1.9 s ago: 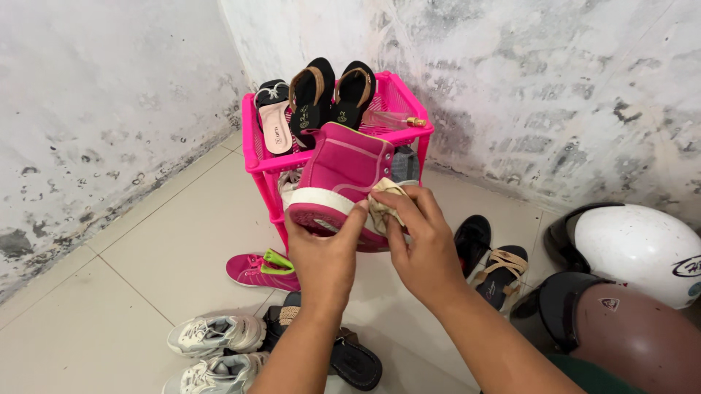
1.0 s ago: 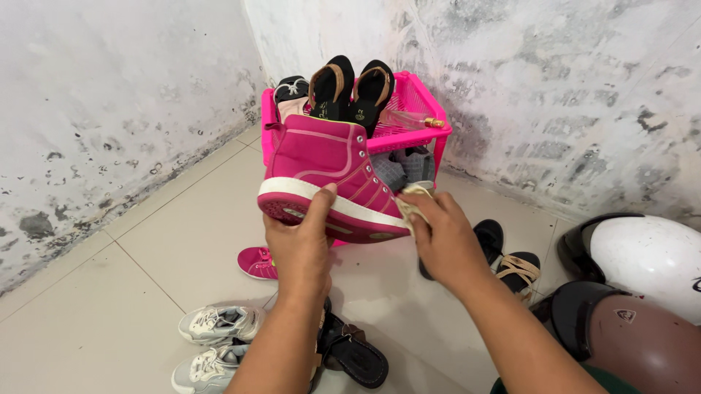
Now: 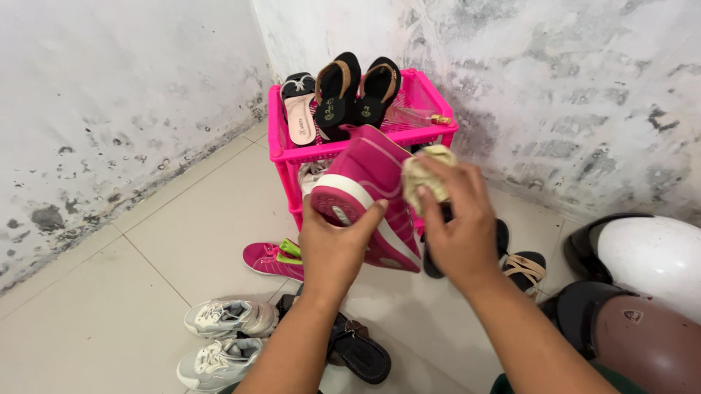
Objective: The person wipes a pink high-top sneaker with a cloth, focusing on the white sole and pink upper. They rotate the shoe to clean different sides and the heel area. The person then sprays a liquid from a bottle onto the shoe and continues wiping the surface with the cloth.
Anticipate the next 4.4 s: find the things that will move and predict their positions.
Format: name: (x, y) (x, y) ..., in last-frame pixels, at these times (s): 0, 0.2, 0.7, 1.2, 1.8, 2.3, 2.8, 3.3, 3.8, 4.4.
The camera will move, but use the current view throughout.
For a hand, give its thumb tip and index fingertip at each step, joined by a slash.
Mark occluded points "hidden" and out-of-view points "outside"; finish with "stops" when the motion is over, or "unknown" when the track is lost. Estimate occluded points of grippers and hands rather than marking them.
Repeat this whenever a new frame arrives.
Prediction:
pink high-top sneaker without laces: (367, 192) (377, 193) (382, 214) (375, 207) (378, 208) (391, 217) (377, 222) (386, 215) (382, 217) (364, 183)
pale yellow cloth: (425, 175) (415, 177) (417, 180) (414, 209) (422, 210) (425, 178) (410, 183) (438, 197) (421, 190) (406, 201)
left hand: (381, 204)/(341, 188) (405, 222)/(356, 196) (413, 237)/(369, 205) (394, 227)/(344, 202) (400, 230)/(350, 200) (407, 251)/(370, 212) (406, 246)/(363, 209) (400, 243)/(356, 203) (407, 243)/(361, 206) (380, 198)/(352, 180)
right hand: (427, 192)/(425, 162) (414, 200)/(402, 176) (416, 202)/(403, 178) (415, 224)/(401, 199) (425, 226)/(412, 203) (433, 203)/(410, 179) (416, 214)/(402, 189) (440, 215)/(433, 189) (419, 214)/(415, 187) (406, 223)/(394, 195)

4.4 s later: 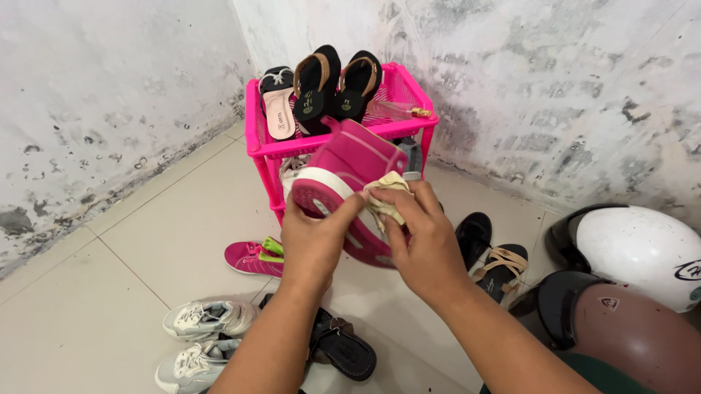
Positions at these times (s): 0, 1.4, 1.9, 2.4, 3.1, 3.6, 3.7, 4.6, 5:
pink high-top sneaker without laces: (345, 181) (333, 178) (341, 169) (348, 175) (372, 211) (356, 212) (339, 207) (324, 207) (346, 244)
pale yellow cloth: (387, 197) (434, 213) (424, 204) (443, 200) (417, 198) (399, 193) (382, 202) (402, 205) (375, 184)
left hand: (360, 195)/(333, 178) (272, 177)/(293, 188) (263, 177)/(294, 187) (270, 174)/(307, 194) (399, 264)/(327, 163) (385, 244)/(327, 167) (368, 226)/(307, 167) (329, 214)/(278, 169) (317, 228)/(324, 194)
right hand: (388, 219)/(375, 192) (438, 197)/(424, 182) (433, 190)/(424, 172) (434, 165)/(429, 157) (386, 204)/(390, 192) (391, 196)/(386, 179) (373, 216)/(367, 197) (399, 217)/(391, 200) (369, 199)/(361, 177)

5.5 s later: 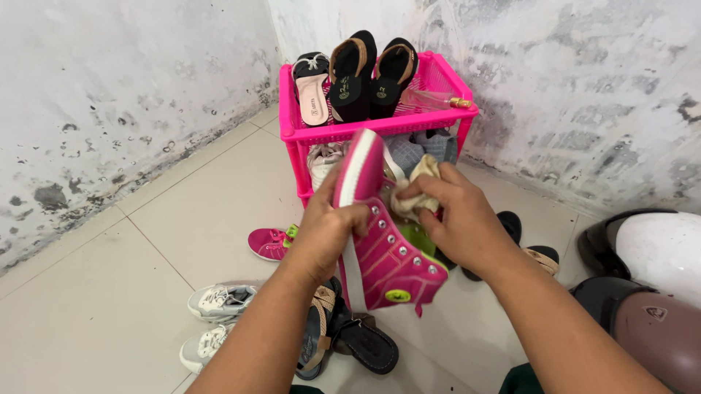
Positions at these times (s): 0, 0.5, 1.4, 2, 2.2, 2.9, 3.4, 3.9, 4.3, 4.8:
pink high-top sneaker without laces: (381, 235) (387, 234) (376, 217) (397, 220) (383, 217) (360, 216) (333, 199) (333, 206) (321, 219) (362, 239)
pale yellow cloth: (416, 188) (408, 188) (402, 229) (403, 186) (419, 201) (433, 199) (427, 230) (407, 224) (416, 247) (436, 239)
left hand: (361, 224)/(355, 159) (363, 216)/(355, 151) (351, 202)/(326, 140) (358, 208)/(349, 144) (348, 206)/(336, 140) (336, 202)/(325, 137) (308, 192)/(280, 126) (307, 194)/(285, 132) (284, 189)/(291, 174) (291, 188)/(259, 182)
right hand: (421, 217)/(403, 196) (410, 218)/(391, 196) (410, 240)/(386, 228) (411, 219)/(392, 198) (429, 224)/(407, 212) (434, 217)/(419, 202) (435, 250)/(419, 238) (409, 234)/(391, 228) (409, 246)/(392, 225) (423, 240)/(424, 226)

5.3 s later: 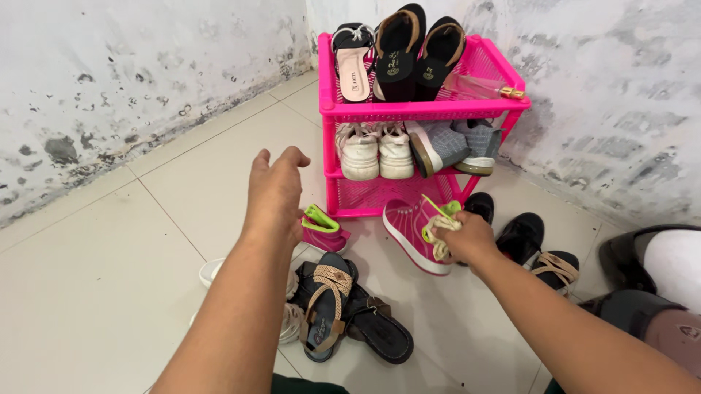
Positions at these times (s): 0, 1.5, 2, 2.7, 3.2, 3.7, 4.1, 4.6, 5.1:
pink high-top sneaker without laces: (418, 232) (422, 180) (429, 191) stops
pink high-top sneaker with laces: (322, 231) (322, 231) (322, 231) (312, 225) (369, 218) (347, 145) (331, 155) (337, 153) (337, 141)
pale yellow cloth: (442, 234) (429, 199) (361, 242) (340, 246) (371, 203) (450, 138) (418, 130) (395, 184) (379, 154)
left hand: (306, 159)/(261, 153) (302, 145)/(278, 151) (304, 150)/(288, 154) (225, 167)/(215, 164) (236, 180)/(206, 180) (246, 128)/(291, 156) (310, 106)/(267, 151) (305, 127)/(262, 159) (330, 130)/(278, 155)
right hand: (433, 230)/(448, 219) (428, 190)/(425, 188) (357, 243)/(350, 229) (341, 262)/(337, 253) (363, 207)/(365, 204) (451, 121)/(441, 111) (428, 120)/(421, 114) (408, 213)/(383, 173) (377, 198)/(381, 147)

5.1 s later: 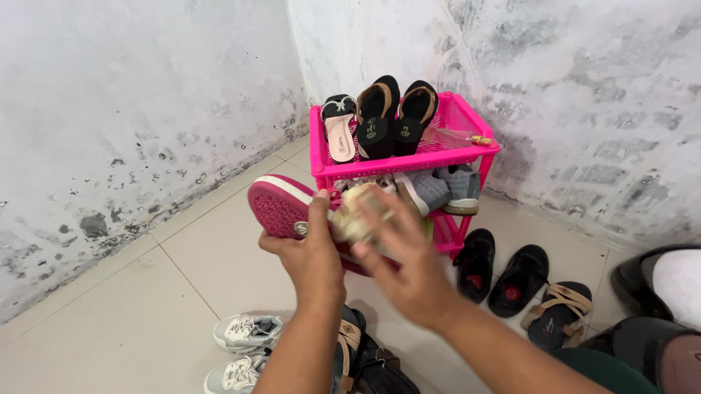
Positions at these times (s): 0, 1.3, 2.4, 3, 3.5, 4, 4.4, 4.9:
pink high-top sneaker with laces: (307, 217) (323, 226) (312, 198) (305, 204) (308, 219) (320, 233) (327, 235) (324, 238)
pale yellow cloth: (356, 214) (380, 227) (419, 146) stops
clear spray bottle with gold nozzle: (458, 137) (458, 137) (458, 137) (484, 123) (471, 250) (460, 268) (431, 272) (424, 282)
left hand: (318, 195)/(278, 218) (302, 203)/(267, 221) (251, 207)/(244, 240) (256, 203)/(244, 236) (276, 196)/(260, 229) (301, 196)/(265, 222) (320, 198)/(278, 217) (324, 198)/(283, 216)
right hand: (362, 250)/(359, 207) (396, 247)/(371, 220) (485, 134)/(495, 109) (506, 112)/(513, 110) (462, 183)/(445, 182) (441, 211)/(414, 192) (408, 223)/(398, 202) (396, 231)/(387, 212)

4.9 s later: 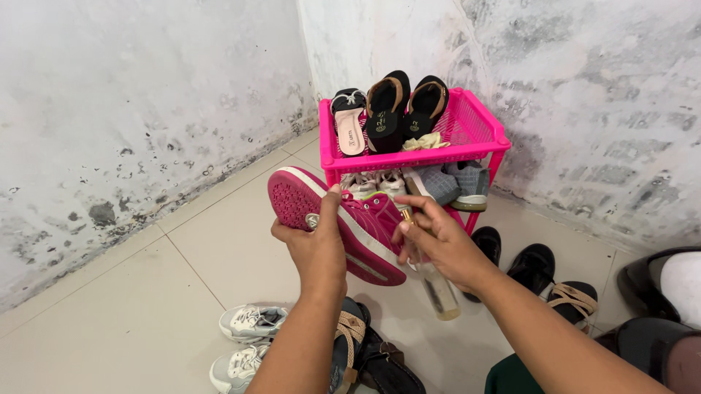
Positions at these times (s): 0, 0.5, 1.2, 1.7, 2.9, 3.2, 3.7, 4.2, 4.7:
pink high-top sneaker with laces: (343, 224) (342, 227) (331, 225) (313, 224) (308, 222) (317, 229) (339, 232) (365, 229) (366, 231)
clear spray bottle with gold nozzle: (432, 274) (396, 227) (407, 226) (410, 228) (418, 224) (413, 222) (392, 230) (416, 220) (426, 219)
left hand: (334, 191)/(292, 209) (337, 193)/(294, 214) (315, 191)/(277, 219) (287, 194)/(257, 227) (271, 195)/(258, 244) (305, 194)/(268, 237) (355, 202)/(304, 237) (404, 243)/(335, 229) (403, 249)/(337, 227)
right hand: (404, 225)/(395, 206) (382, 238)/(393, 214) (393, 227)/(403, 212) (395, 227)/(405, 212) (410, 223)/(419, 211) (398, 222)/(410, 201) (386, 233)/(389, 217) (403, 216)/(412, 198) (413, 217)/(422, 197)

